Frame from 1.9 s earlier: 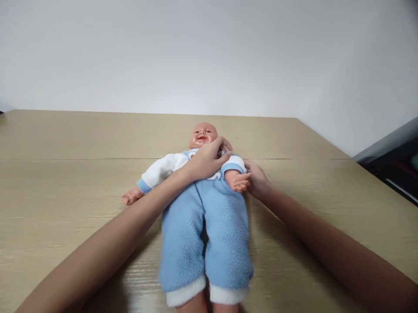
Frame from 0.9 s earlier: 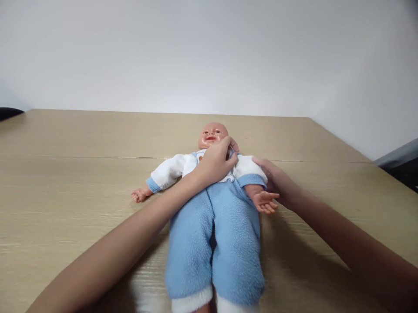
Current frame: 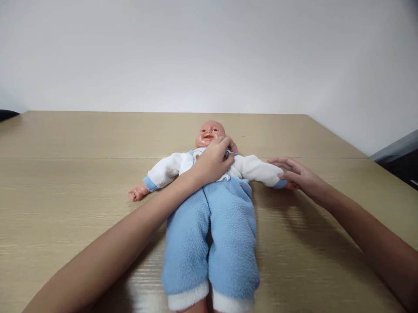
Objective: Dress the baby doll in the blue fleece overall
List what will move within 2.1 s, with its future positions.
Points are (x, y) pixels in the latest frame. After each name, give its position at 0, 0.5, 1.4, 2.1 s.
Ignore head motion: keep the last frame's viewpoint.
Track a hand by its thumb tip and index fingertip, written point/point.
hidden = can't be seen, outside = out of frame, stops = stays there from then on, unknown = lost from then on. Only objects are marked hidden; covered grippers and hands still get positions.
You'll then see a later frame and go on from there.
left hand: (231, 154)/(236, 153) (224, 151)/(225, 149) (176, 175)/(177, 187) (180, 177)/(180, 182)
right hand: (275, 174)/(269, 163) (274, 179)/(268, 167) (246, 176)/(250, 177) (244, 183)/(247, 176)

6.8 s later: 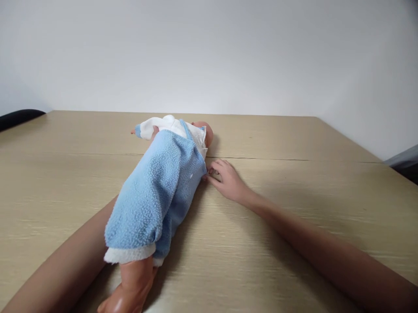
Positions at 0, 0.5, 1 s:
right hand: (205, 176)/(209, 175) (253, 194)/(252, 194) (253, 194)/(253, 195)

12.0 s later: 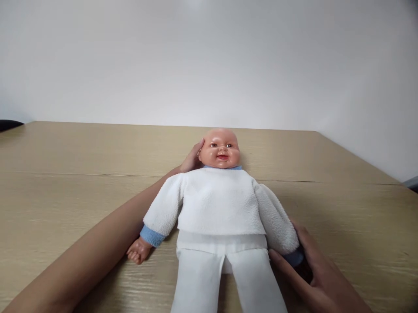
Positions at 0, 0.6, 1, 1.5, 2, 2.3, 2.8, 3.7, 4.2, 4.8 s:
baby doll: (222, 230) (223, 229) (222, 229) (222, 228) (221, 227) (220, 227) (220, 224) (220, 224) (220, 223) (219, 211)
left hand: (204, 138)/(224, 149) (209, 141)/(225, 148) (209, 142)/(225, 149) (210, 143)/(227, 151) (209, 142)/(226, 150) (209, 142)/(225, 149) (210, 142)/(225, 151) (211, 142)/(226, 154) (188, 150)/(198, 154) (193, 185)/(194, 172)
right hand: (272, 252)/(272, 219) (273, 248)/(272, 219) (272, 248)/(271, 215) (272, 249)/(271, 215) (273, 249)/(270, 216) (272, 248)/(270, 217) (270, 242)/(267, 214) (267, 241)/(267, 211) (268, 241)/(267, 211) (263, 228)/(263, 205)

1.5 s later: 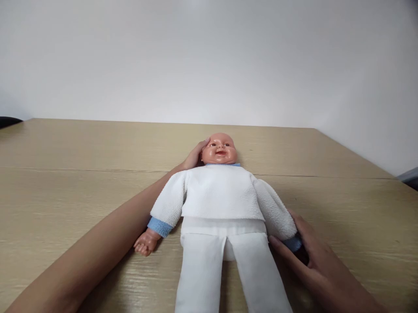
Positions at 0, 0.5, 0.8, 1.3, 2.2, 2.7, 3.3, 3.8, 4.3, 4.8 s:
baby doll: (223, 220) (222, 219) (221, 218) (221, 216) (221, 216) (221, 215) (220, 204) (222, 214) stops
left hand: (211, 138)/(227, 146) (210, 138)/(226, 146) (210, 138)/(225, 145) (211, 138)/(225, 147) (211, 138)/(226, 149) (189, 146)/(198, 150) (195, 179)/(195, 167) unknown
right hand: (271, 238)/(270, 208) (271, 238)/(270, 209) (271, 237)/(270, 210) (269, 231)/(266, 206) (266, 231)/(266, 204) (267, 231)/(266, 203) (262, 220)/(263, 198) outside outside unknown

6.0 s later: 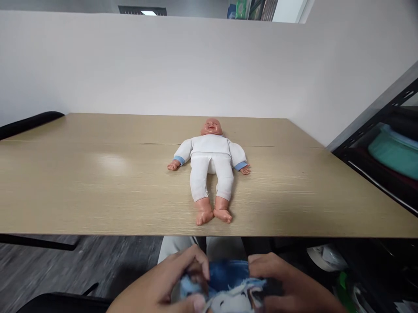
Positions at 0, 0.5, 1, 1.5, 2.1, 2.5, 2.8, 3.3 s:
blue fleece overall: (225, 287) (214, 210) (208, 153) (205, 154) (207, 152) (213, 157) (211, 150) (212, 160)
left hand: (207, 303)/(209, 277) (200, 177)/(201, 181) (212, 126)/(210, 132) (218, 127)/(216, 139) (206, 148)/(209, 149) (198, 168)/(198, 167) (205, 161)/(207, 165) (202, 184)/(203, 185)
right hand: outside/(249, 293) (256, 268)/(224, 219) (222, 192)/(216, 174) (214, 190)/(206, 183) (227, 182)/(209, 170) (223, 162)/(215, 161) unknown

